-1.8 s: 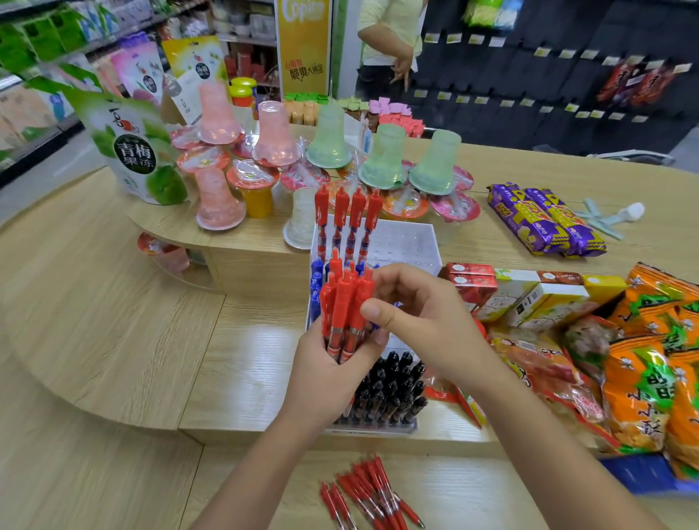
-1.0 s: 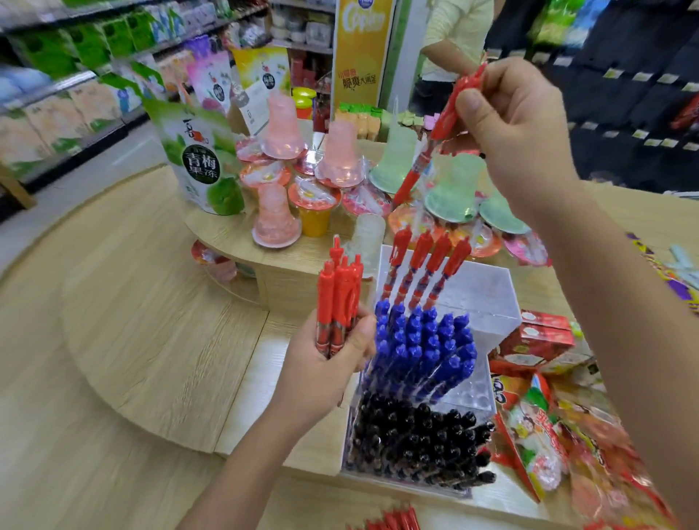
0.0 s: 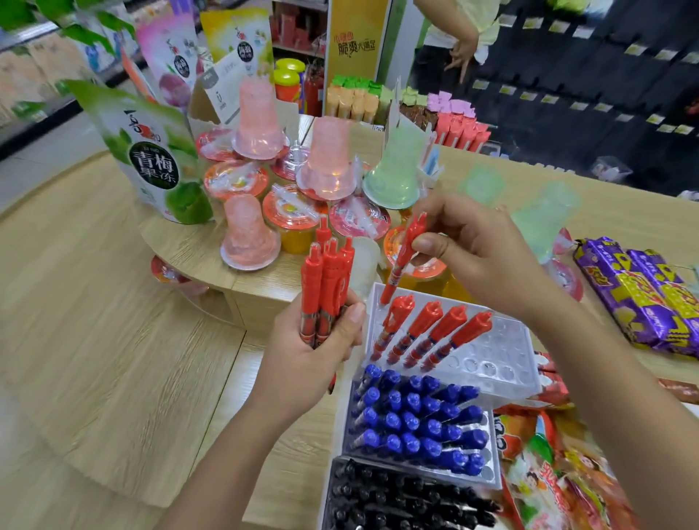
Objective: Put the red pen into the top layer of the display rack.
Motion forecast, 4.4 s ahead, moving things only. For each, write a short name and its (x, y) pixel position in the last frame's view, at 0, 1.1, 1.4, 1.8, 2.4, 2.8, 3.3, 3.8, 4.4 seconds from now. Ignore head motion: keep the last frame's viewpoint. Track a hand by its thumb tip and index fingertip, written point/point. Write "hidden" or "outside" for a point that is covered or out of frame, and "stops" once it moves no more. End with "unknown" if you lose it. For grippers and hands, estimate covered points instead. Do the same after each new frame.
bunch of red pens: (324, 290) (345, 258) (320, 263) (307, 288) (321, 290) (344, 274) (326, 270) (316, 288) (321, 285)
red pen: (402, 260) (397, 275) (397, 275) (397, 275) hidden hidden hidden hidden hidden
red pen: hidden hidden (420, 206) (413, 267) (398, 291) hidden hidden hidden hidden
red pen: hidden hidden hidden hidden hidden hidden (415, 229) (432, 257) (409, 269)
left hand: (364, 306)/(362, 311) (385, 283)/(387, 288) (361, 290)/(367, 286) (353, 308)/(350, 310) (360, 314)/(356, 315) (394, 298)/(377, 301) (367, 284)/(355, 308) (341, 300)/(333, 319) (347, 299)/(356, 313)
right hand: (413, 238)/(410, 231) (382, 217)/(370, 203) (453, 157)/(455, 150) (422, 250)/(421, 240) (401, 296)/(399, 277) (403, 251)/(394, 221) (440, 182)/(452, 163) (445, 229)/(448, 214) (418, 254)/(416, 240)

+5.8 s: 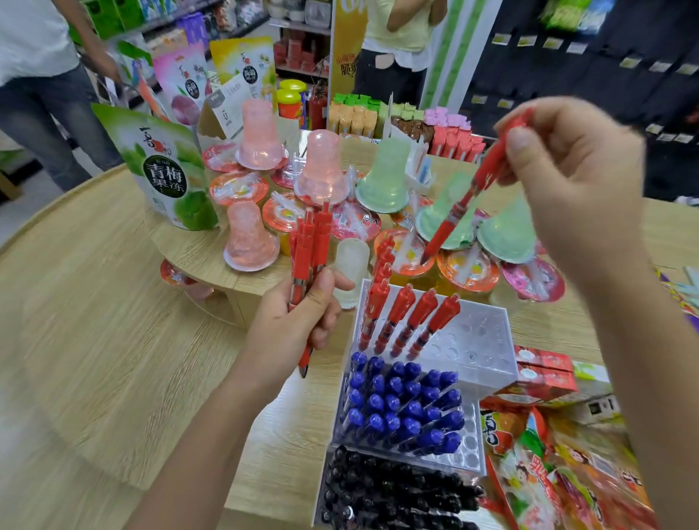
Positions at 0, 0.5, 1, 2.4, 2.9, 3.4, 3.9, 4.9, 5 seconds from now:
bunch of red pens: (308, 266) (320, 272) (347, 275) (333, 298) (355, 302) (381, 301) (336, 310) hidden hidden
red pen: (473, 191) (405, 259) (404, 269) hidden hidden hidden hidden hidden hidden
red pen: hidden hidden (385, 252) (421, 259) hidden hidden hidden hidden hidden
red pen: hidden hidden hidden hidden (389, 297) (418, 303) (449, 245) (403, 269) (407, 275)
red pen: hidden hidden hidden hidden hidden hidden hidden (401, 154) (439, 160)
left hand: (336, 269)/(352, 286) (349, 293)/(362, 286) (378, 299)/(375, 292) (364, 312)/(359, 319) (381, 309)/(401, 310) (406, 315)/(418, 311) (370, 325)/(378, 339) (401, 145)/(408, 141) (439, 163)/(442, 158)
right hand: (505, 141)/(489, 138) (414, 242)/(405, 230) (437, 219)/(424, 200) (444, 227)/(435, 220) (410, 264)/(399, 247) (428, 268)/(420, 252) (457, 214)/(451, 204) (400, 280)/(386, 269) (432, 255)/(418, 252)

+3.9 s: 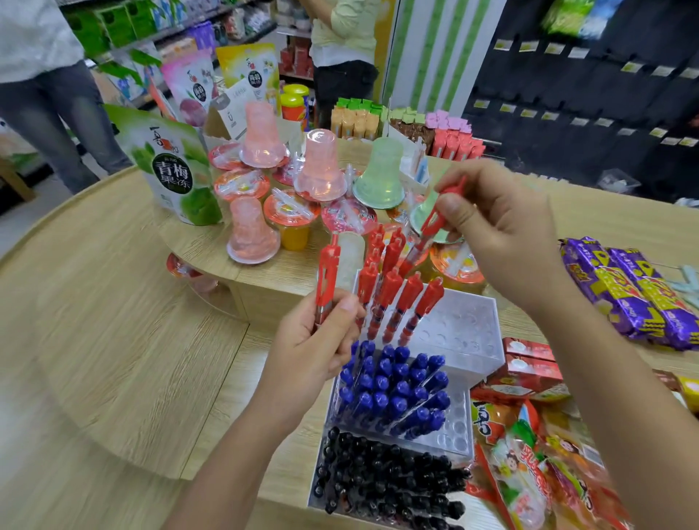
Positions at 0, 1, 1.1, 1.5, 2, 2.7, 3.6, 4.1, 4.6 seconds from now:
red pen: (430, 229) (390, 255) (393, 259) hidden hidden hidden hidden hidden hidden
red pen: hidden (382, 144) (419, 150) (441, 196) (417, 235) (411, 255) hidden hidden hidden
left hand: (356, 303)/(365, 317) (385, 137)/(391, 133) (421, 154)/(424, 149) (439, 205)/(440, 184) (432, 200)/(435, 191) (317, 372)/(325, 353) outside outside outside
right hand: (438, 201)/(433, 192) (387, 266)/(374, 256) (416, 240)/(403, 238) (443, 221)/(445, 203) (404, 262)/(401, 246) (465, 327)/(464, 321) outside outside outside

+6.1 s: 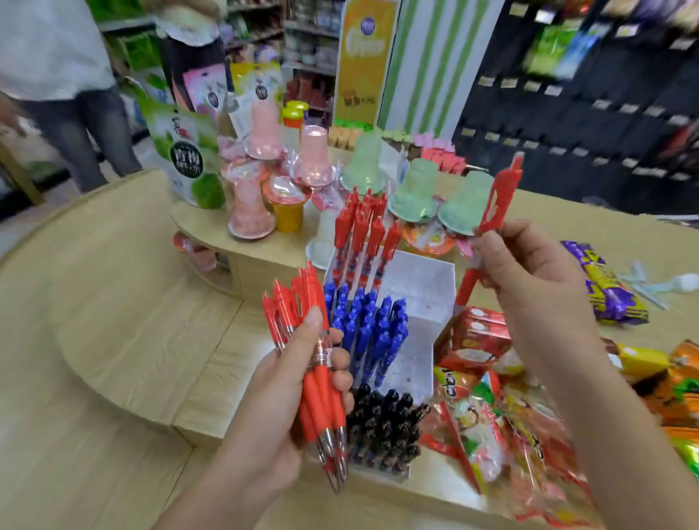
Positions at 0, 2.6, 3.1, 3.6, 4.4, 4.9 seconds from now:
bunch of red pens: (311, 366) hidden (368, 296) (324, 295) (321, 293) (333, 287)
red pen: hidden hidden (420, 262) (436, 177) (377, 218) (378, 215)
right hand: (476, 229)/(470, 232) (409, 222)/(405, 213) (422, 216)/(429, 227) (450, 152)/(449, 153) (375, 217)/(376, 215) (379, 219)/(389, 224)

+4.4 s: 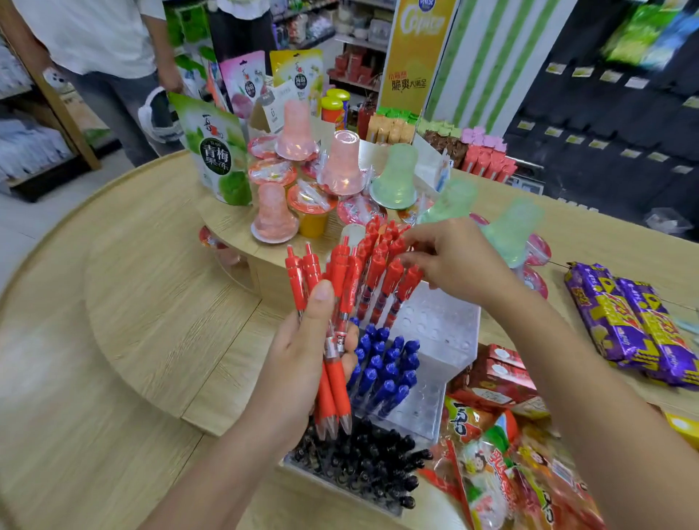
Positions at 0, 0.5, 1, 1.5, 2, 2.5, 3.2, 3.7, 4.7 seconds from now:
bunch of red pens: (325, 333) (337, 332) (366, 333) (330, 332) (315, 319) (317, 323) (334, 318) (372, 317) (348, 314)
red pen: hidden hidden hidden (455, 201) (421, 232) (411, 250) (414, 256) hidden hidden
red pen: hidden hidden hidden hidden hidden hidden (351, 346) (397, 346) (415, 252)
left hand: (334, 286)/(356, 311) (335, 296)/(366, 306) (416, 308)/(397, 303) (332, 278)/(354, 307) (327, 282)/(335, 296) (331, 286)/(335, 293) (358, 295)/(360, 282) (408, 305)/(406, 279) (367, 293)/(376, 290)
right hand: (395, 254)/(397, 249) (399, 256)/(410, 263) (360, 273)/(385, 279) (498, 157)/(491, 160) (428, 219)/(426, 211) (417, 242)/(410, 234) (420, 247)/(411, 237) (407, 291)/(409, 301) (412, 255)/(415, 236)

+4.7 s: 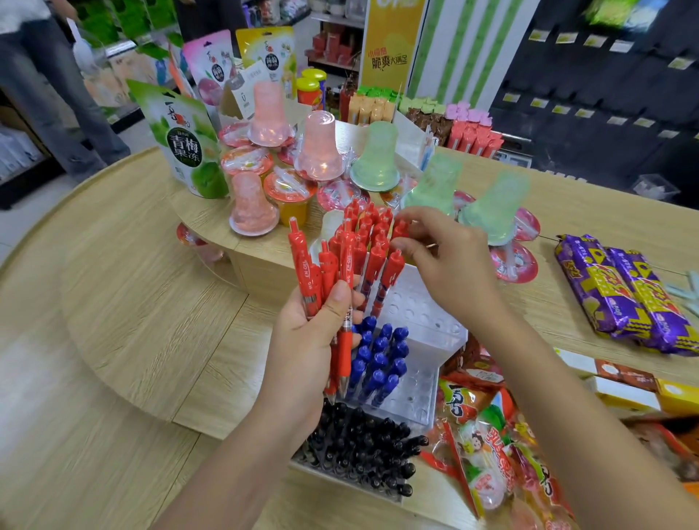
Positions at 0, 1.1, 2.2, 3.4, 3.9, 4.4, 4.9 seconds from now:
bunch of red pens: (328, 306) (336, 314) (340, 320) (344, 306) (349, 298) (372, 296) (412, 277)
red pen: hidden (453, 256) (400, 258) hidden hidden hidden hidden
red pen: hidden hidden hidden (434, 229) (418, 256) (426, 253) (426, 253)
left hand: (346, 282)/(356, 279) (362, 300)/(383, 297) (372, 321)/(372, 292) (367, 292)/(371, 303) (361, 298)/(377, 287) (388, 298)/(404, 285) (430, 277)/(431, 280)
right hand: (395, 238)/(396, 219) (485, 205)/(473, 201) (407, 259)/(404, 260) (451, 189)/(447, 191) (420, 224)/(416, 218) (442, 230)/(441, 205) (469, 250)/(462, 246)

